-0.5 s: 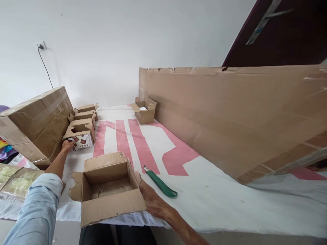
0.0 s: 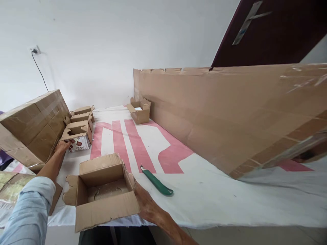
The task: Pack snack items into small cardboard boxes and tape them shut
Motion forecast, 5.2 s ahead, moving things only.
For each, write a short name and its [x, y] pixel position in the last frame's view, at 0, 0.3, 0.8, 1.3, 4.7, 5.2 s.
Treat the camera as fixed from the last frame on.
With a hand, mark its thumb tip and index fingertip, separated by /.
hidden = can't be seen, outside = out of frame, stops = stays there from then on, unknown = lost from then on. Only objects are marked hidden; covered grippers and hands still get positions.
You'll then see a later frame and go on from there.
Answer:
open brown cardboard box: [102, 192] [101, 191] [84, 160] [73, 148] stops
small cardboard box with white printed side: [78, 136] [82, 125] stops
left hand: [74, 141]/[70, 143] [79, 145]/[76, 150] [78, 170]/[82, 170] [67, 157]/[68, 157] unknown
right hand: [122, 199]/[118, 173] [122, 201]/[121, 172] [120, 189]/[118, 170] [155, 184]/[154, 179] [172, 180]/[172, 177] [138, 169]/[137, 173]

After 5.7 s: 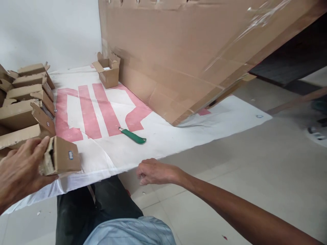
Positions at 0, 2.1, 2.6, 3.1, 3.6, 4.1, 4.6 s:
cardboard box with shiny taped top: hidden [76, 155] [76, 155] [78, 159] stops
right hand: [141, 182]/[150, 182] [116, 140]/[118, 145] [128, 167]/[125, 169] [101, 163]/[97, 146] [100, 164]/[97, 152] stops

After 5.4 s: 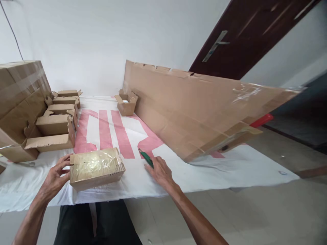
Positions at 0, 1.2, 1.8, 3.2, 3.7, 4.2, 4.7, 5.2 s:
cardboard box with shiny taped top: [96, 168] [95, 174] [96, 174] [101, 172] [101, 172] [102, 173] stops
green utility knife: [148, 159] [93, 165] [88, 165] [103, 158] [98, 160] [107, 159] [103, 160] [95, 166]
left hand: [76, 172]/[77, 165] [76, 178]/[79, 167] [76, 178]/[79, 166] [78, 174]/[82, 168] [78, 172]/[80, 171] [79, 179]/[85, 165] [79, 183]/[86, 163] [78, 184]/[86, 164]
right hand: [147, 164]/[148, 161] [98, 167]/[98, 171] [94, 164]/[97, 168] [110, 156]/[115, 160] [105, 157]/[111, 161] [113, 158]/[122, 162] [108, 160]/[116, 165] [101, 164]/[108, 167]

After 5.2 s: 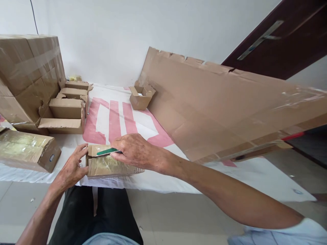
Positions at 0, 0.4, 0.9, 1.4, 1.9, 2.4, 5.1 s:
open brown cardboard box: [63, 117] [63, 117] [63, 117] [63, 117] [63, 117] [63, 117] [67, 109]
green utility knife: [109, 151] [125, 152] [159, 146] [147, 155] [151, 161] stops
red snack packet: hidden hidden [118, 156] [110, 158] [106, 158] [107, 158] [110, 157]
left hand: [88, 166]/[97, 149] [88, 165]/[96, 148] [91, 166]/[94, 149] [91, 163]/[88, 143] [91, 170]/[84, 137] [91, 165]/[84, 138] [76, 117]/[70, 115]
right hand: [114, 151]/[121, 155] [132, 151]/[137, 157] [162, 146]/[162, 148] [149, 157]/[147, 153] [124, 163]/[127, 144] [123, 157]/[123, 139] [127, 153]/[121, 150]

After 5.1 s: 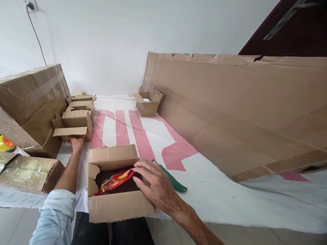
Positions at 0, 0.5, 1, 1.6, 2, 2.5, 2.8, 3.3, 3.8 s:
cardboard box with shiny taped top: [118, 184] [118, 183] [117, 183] [122, 180] [118, 169] [118, 169] [120, 169] [123, 182] [123, 182]
small white and blue label sticker: hidden hidden hidden [94, 125] [96, 125] [97, 125] [97, 126] [88, 140] [76, 170]
left hand: [83, 133]/[77, 132] [85, 127]/[81, 125] [83, 138]/[74, 132] [96, 159]/[98, 161] [96, 163]/[98, 164] [95, 164]/[98, 165] [95, 162]/[97, 165] [81, 153]/[81, 149] [75, 173]/[82, 170]
right hand: [137, 174]/[130, 171] [136, 174]/[130, 171] [134, 175]/[128, 172] [105, 124]/[105, 127] [96, 126]/[97, 124] [96, 127]/[98, 125] [96, 125]/[98, 126] [89, 140]/[93, 142] [78, 167]/[87, 171]

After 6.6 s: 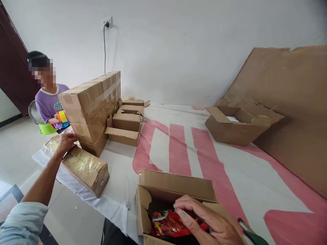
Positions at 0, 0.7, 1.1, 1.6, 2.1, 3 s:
cardboard box with shiny taped top: [176, 211] [182, 224] [176, 216] [174, 212] [170, 211] [178, 221]
red snack packet: [173, 223] [173, 223] [173, 223] [173, 223] [174, 211] [176, 214]
left hand: [81, 138]/[79, 139] [94, 167]/[96, 165] [148, 211]/[155, 210] [168, 225]/[162, 213] [173, 223]/[155, 223] [152, 207]/[158, 187]
right hand: [180, 206]/[178, 214] [235, 217]/[225, 219] [254, 243]/[247, 227] [221, 237]/[205, 211] [196, 217]/[192, 218] [206, 227]/[197, 221]

